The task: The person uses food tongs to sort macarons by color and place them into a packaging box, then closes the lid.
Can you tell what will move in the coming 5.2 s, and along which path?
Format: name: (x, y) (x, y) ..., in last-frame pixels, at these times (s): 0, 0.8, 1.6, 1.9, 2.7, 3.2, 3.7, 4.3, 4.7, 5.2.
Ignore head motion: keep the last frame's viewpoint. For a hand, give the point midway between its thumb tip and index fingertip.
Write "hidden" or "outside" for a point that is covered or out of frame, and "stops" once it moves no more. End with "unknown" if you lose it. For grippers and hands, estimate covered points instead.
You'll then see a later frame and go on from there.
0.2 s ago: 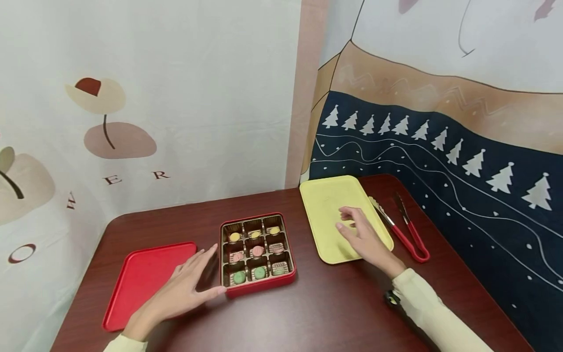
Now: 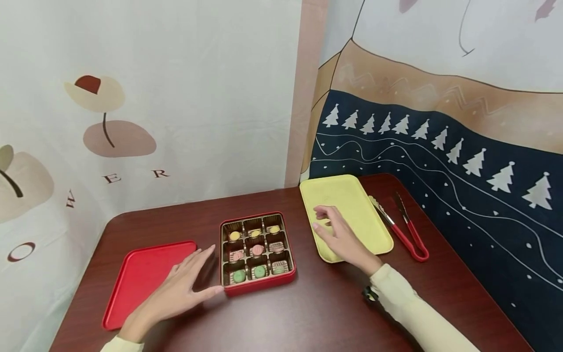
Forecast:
red square box lid: (152, 284) (152, 284) (152, 284) (152, 284) (160, 282) (163, 276) (174, 259) (202, 245) (214, 243) (226, 239)
left hand: (209, 267) (168, 271) (122, 283) (115, 288) (116, 287) (115, 283) (126, 268) (158, 251) (173, 248) (185, 243)
right hand: (306, 218) (258, 224) (243, 226) (239, 230) (231, 246) (230, 247) (233, 237) (239, 228) (244, 226) (251, 226)

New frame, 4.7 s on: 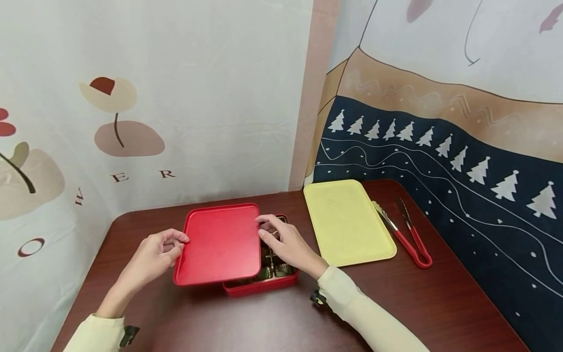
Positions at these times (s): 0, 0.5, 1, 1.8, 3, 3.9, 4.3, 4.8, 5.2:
red square box lid: (220, 243) (232, 240) (239, 232) (244, 212) (258, 246) (258, 249) (258, 252) stops
left hand: (179, 247) (190, 243) (194, 234) (204, 226) (218, 247) (219, 253) (217, 271) (215, 286) (215, 289)
right hand: (249, 228) (256, 228) (265, 222) (273, 212) (279, 239) (282, 241) (281, 254) (285, 270) (286, 276)

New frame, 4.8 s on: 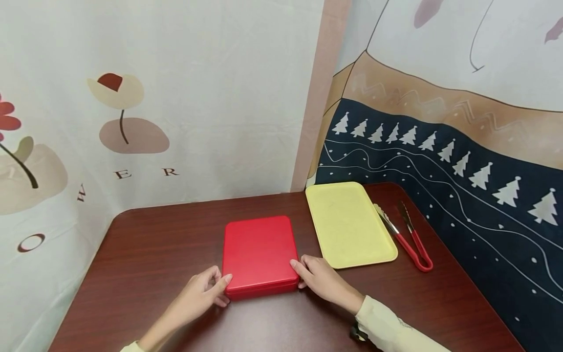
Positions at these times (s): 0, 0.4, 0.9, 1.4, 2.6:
left hand: (218, 286) (217, 289) (219, 279) (219, 265) (220, 235)
right hand: (287, 271) (288, 276) (289, 263) (285, 249) (281, 227)

